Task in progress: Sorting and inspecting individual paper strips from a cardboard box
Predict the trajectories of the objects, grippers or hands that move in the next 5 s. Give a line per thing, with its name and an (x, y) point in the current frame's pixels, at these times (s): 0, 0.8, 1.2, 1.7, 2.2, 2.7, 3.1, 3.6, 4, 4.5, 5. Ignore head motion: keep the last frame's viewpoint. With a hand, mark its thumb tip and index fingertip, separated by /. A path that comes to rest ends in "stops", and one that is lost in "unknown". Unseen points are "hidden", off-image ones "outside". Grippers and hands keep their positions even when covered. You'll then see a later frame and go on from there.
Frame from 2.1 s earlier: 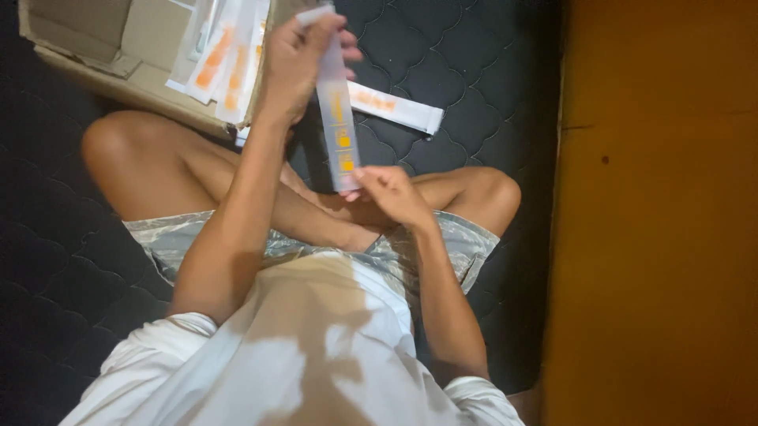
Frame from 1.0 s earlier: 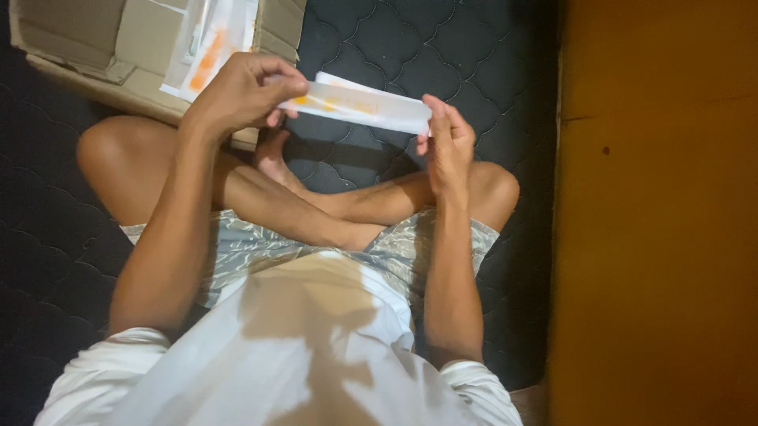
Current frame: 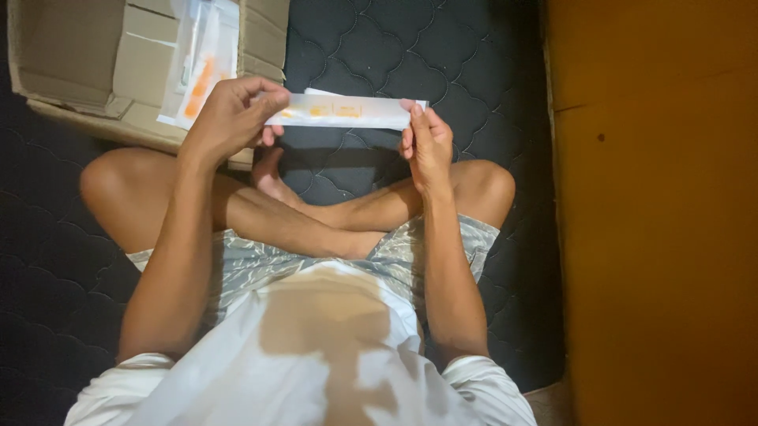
translucent strip with orange print: (343, 111) (357, 110) (356, 107) (371, 127) (359, 129) (367, 130) (340, 114) (348, 130) (348, 115) (355, 116) (347, 112)
left hand: (287, 95)/(290, 103) (298, 94)/(303, 96) (295, 92)/(302, 94) (353, 132)/(352, 88) (353, 130)/(354, 131) (323, 147)/(328, 146) (290, 108)/(286, 121) (304, 121)/(299, 133) (330, 133)/(321, 134) (295, 92)/(306, 94) (280, 86)/(293, 92)
right hand: (416, 106)/(400, 103) (431, 110)/(419, 105) (429, 106)/(417, 102) (375, 120)/(397, 68) (371, 133)/(387, 87) (423, 95)/(417, 89) (421, 110)/(406, 101) (371, 121)/(364, 111) (386, 117)/(381, 103) (395, 119)/(387, 108) (423, 121)/(411, 119)

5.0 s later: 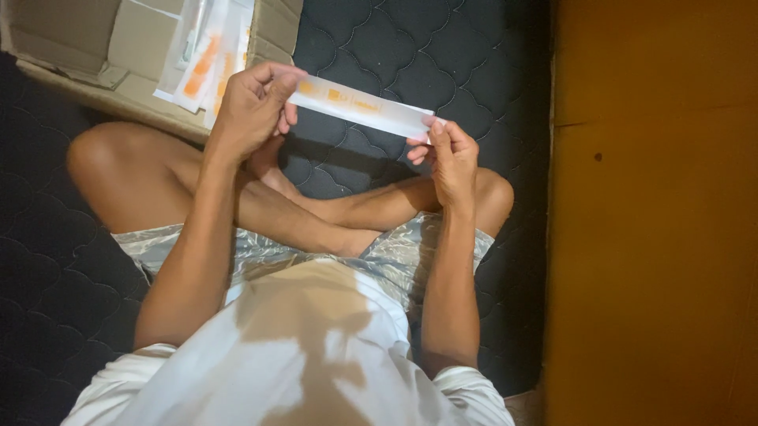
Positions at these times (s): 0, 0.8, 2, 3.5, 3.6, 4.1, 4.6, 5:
translucent strip with orange print: (359, 108) (377, 103) (372, 112) stops
translucent strip with orange print: (230, 66) (230, 66) (230, 66) (264, 67) (263, 75) (295, 94) (359, 144) (361, 146)
left hand: (295, 74)/(306, 81) (331, 69)/(333, 59) (342, 99)/(344, 97) (251, 95)/(239, 90) (245, 85)/(238, 86) (272, 109)/(283, 129) (377, 121)/(361, 145) (387, 137)/(383, 144)
right hand: (435, 124)/(422, 121) (442, 113)/(439, 112) (408, 130)/(403, 105) (283, 101)/(308, 58) (279, 99)/(306, 55) (364, 86)/(344, 73) (414, 125)/(408, 113) (423, 116)/(420, 103)

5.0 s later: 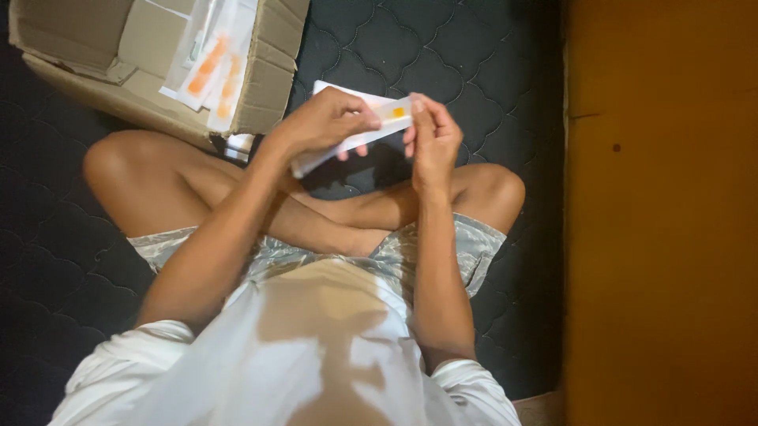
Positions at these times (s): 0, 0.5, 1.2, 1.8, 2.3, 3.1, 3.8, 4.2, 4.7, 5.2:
translucent strip with orange print: (353, 136) (358, 108) (372, 115) (359, 104) (380, 108) (362, 111) (368, 135) (360, 133) (354, 94) (374, 109)
left hand: (379, 126)/(376, 133) (316, 91)/(314, 103) (327, 102)/(324, 108) (333, 113)/(336, 125) (325, 84)/(336, 86) (298, 92)/(314, 92) (307, 129)/(313, 141) (289, 133)/(295, 148) (293, 77)/(293, 105) (318, 109)/(323, 112)
right hand: (417, 104)/(414, 92) (437, 107)/(431, 102) (370, 106)/(362, 95) (418, 109)/(418, 97) (441, 117)/(441, 106) (435, 114)/(428, 110) (444, 131)/(435, 126) (438, 126)/(436, 126) (429, 92)/(422, 91) (434, 93)/(430, 89)

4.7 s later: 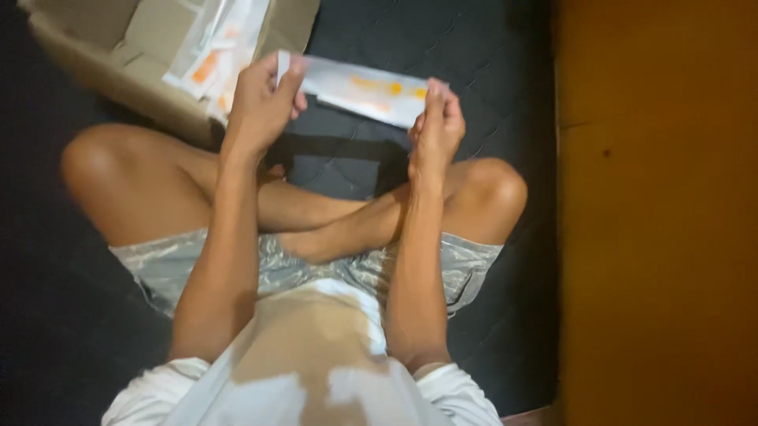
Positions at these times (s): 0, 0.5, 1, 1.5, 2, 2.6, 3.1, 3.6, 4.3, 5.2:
translucent strip with orange print: (361, 85) (377, 106) (377, 119) (359, 106) (361, 98) (359, 104) (367, 114) (386, 117) (384, 44) (367, 103)
left hand: (303, 61)/(301, 89) (322, 103)/(326, 107) (404, 98)/(406, 91) (326, 93)/(325, 83) (321, 84)/(322, 92) (354, 93)/(351, 60) (338, 112)/(336, 116) (351, 117)/(348, 115) (346, 68)/(341, 73) (334, 107)/(342, 89)
right hand: (435, 86)/(428, 86) (438, 91)/(434, 87) (415, 91)/(410, 90) (433, 101)/(426, 96) (438, 98)/(423, 97) (393, 113)/(398, 109) (433, 99)/(432, 90) (367, 110)/(368, 102) (445, 60)/(439, 49) (367, 116)/(376, 81)

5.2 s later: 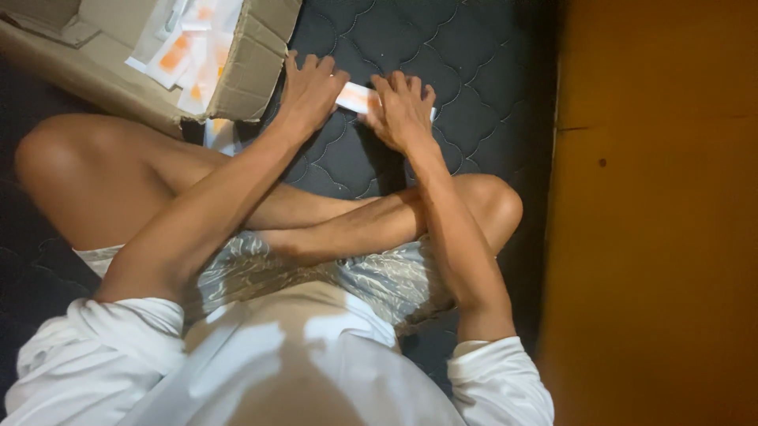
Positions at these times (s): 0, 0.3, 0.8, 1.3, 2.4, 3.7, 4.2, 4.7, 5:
translucent strip with orange print: hidden hidden (214, 152) (197, 154) (210, 62) (381, 84) (377, 113) (386, 132) (379, 129)
clear strip with yellow-orange print: hidden hidden hidden hidden outside (158, 61) stops
left hand: (327, 102)/(337, 84) (332, 107)/(344, 63) (188, 156)/(207, 153) (169, 116)/(191, 119) (221, 150)/(204, 142) (372, 59)/(355, 92) (375, 101)/(385, 113) (403, 131)/(403, 133) (393, 127)/(382, 128)
right hand: (363, 115)/(374, 77) (365, 121)/(368, 73) (245, 144)/(247, 142) (202, 140)/(191, 135) (227, 51)/(199, 36) (375, 100)/(375, 97) (424, 113)/(417, 106) (414, 131)/(409, 141) (420, 117)/(408, 115)

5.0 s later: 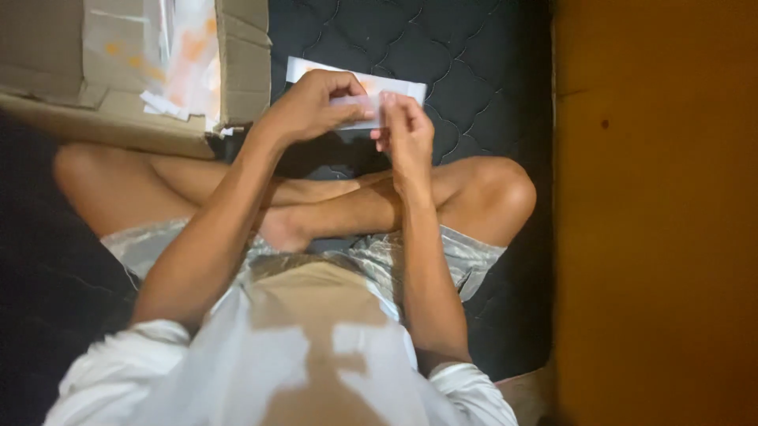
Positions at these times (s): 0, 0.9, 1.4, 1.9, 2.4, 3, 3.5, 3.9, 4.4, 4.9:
translucent strip with orange print: (358, 112) (358, 76) (382, 83) (359, 84) (334, 78) (354, 85) (349, 86) (350, 85) (391, 99) (346, 94)
left hand: (371, 109)/(361, 111) (300, 47)/(302, 63) (315, 66)/(314, 83) (287, 68)/(288, 87) (365, 76)/(376, 70) (288, 58)/(305, 63) (285, 69)/(299, 72) (260, 61)/(299, 67) (309, 111)/(317, 83) (338, 93)/(345, 79)
right hand: (396, 97)/(386, 95) (445, 81)/(439, 76) (340, 83)/(342, 58) (417, 81)/(407, 75) (385, 99)/(386, 86) (403, 92)/(398, 99) (391, 78)/(385, 68) (422, 79)/(429, 97) (412, 76)/(444, 27) (373, 105)/(391, 60)

